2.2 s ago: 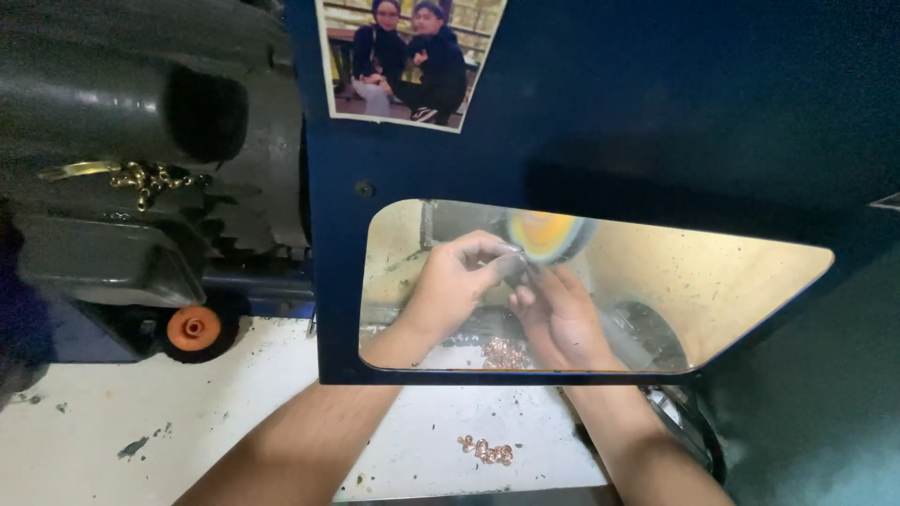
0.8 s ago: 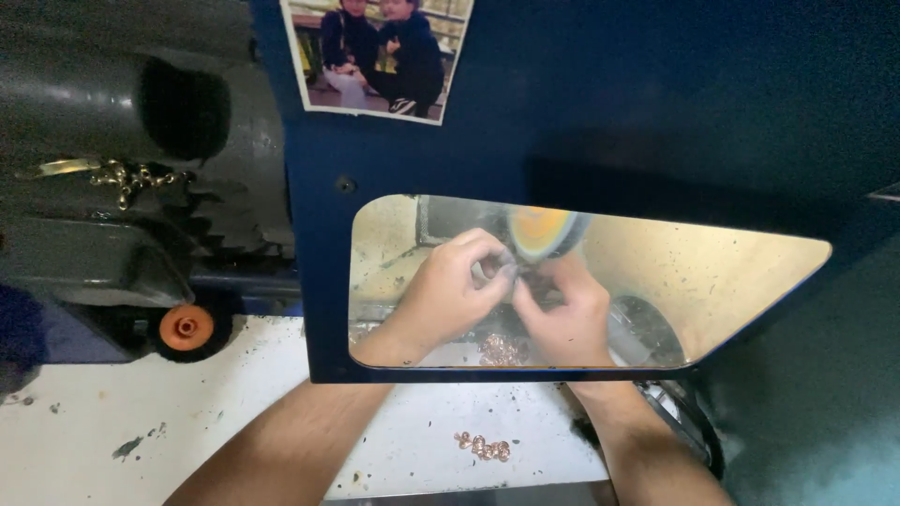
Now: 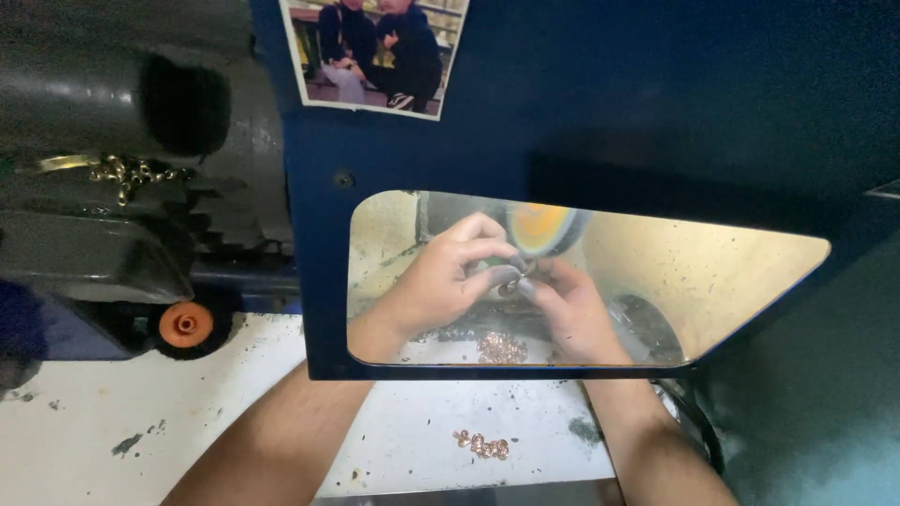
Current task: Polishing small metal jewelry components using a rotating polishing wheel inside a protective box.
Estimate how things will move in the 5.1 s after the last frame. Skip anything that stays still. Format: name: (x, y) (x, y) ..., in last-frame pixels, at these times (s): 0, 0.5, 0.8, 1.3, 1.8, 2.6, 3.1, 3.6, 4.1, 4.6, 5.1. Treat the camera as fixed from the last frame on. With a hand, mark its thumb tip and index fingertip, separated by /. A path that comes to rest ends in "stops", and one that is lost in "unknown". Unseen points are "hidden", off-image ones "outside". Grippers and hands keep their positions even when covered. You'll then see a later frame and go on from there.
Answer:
small shiny metal jewelry piece: (519, 275) (524, 256) (520, 252) (516, 248) (520, 254) (520, 262) (517, 256) (519, 248) (517, 263) (524, 256) (516, 248)
left hand: (508, 265)/(527, 258) (516, 261)/(520, 250) (516, 254)/(517, 247) (511, 250)/(513, 241) (515, 258)/(516, 251) (517, 266)/(516, 254) (512, 266)/(513, 257) (518, 255)/(520, 247) (502, 272)/(510, 254) (526, 266)/(529, 255) (517, 266)/(521, 254)
right hand: (512, 283)/(508, 272) (527, 264)/(522, 262) (522, 250)/(518, 255) (519, 256)/(522, 271) (523, 259)/(529, 280) (523, 275)/(521, 267) (518, 266)/(507, 268) (521, 255)/(510, 262) (523, 275)/(525, 265) (526, 264)/(518, 270) (523, 260)/(520, 265)

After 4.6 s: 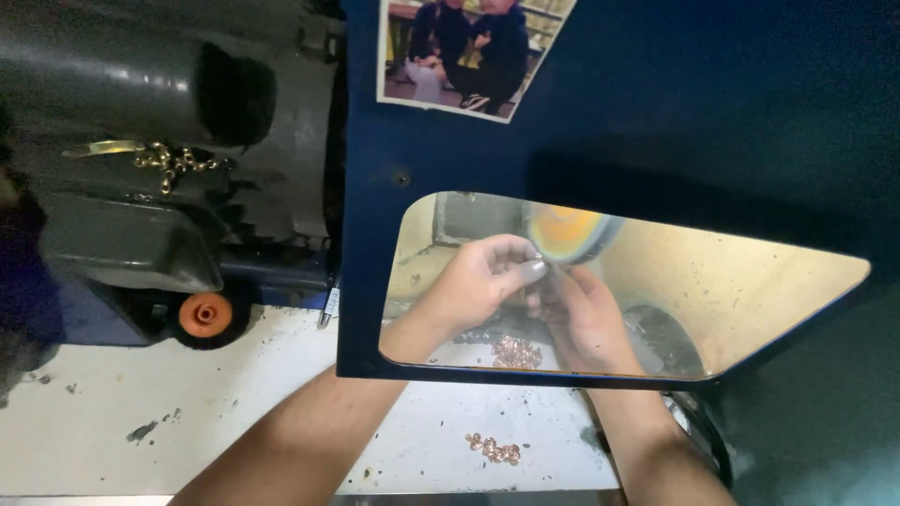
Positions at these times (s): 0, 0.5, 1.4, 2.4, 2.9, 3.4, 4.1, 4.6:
small shiny metal jewelry piece: (544, 261) (538, 253) (545, 261) (557, 278) (550, 269) (551, 279) (548, 262) (542, 259)
right hand: (545, 269)/(536, 275) (543, 266)/(539, 270) (551, 264)/(543, 274) (564, 280)/(557, 283) (552, 279)/(544, 285) (552, 288)/(556, 271) (553, 268)/(545, 264) (543, 267)/(545, 272)

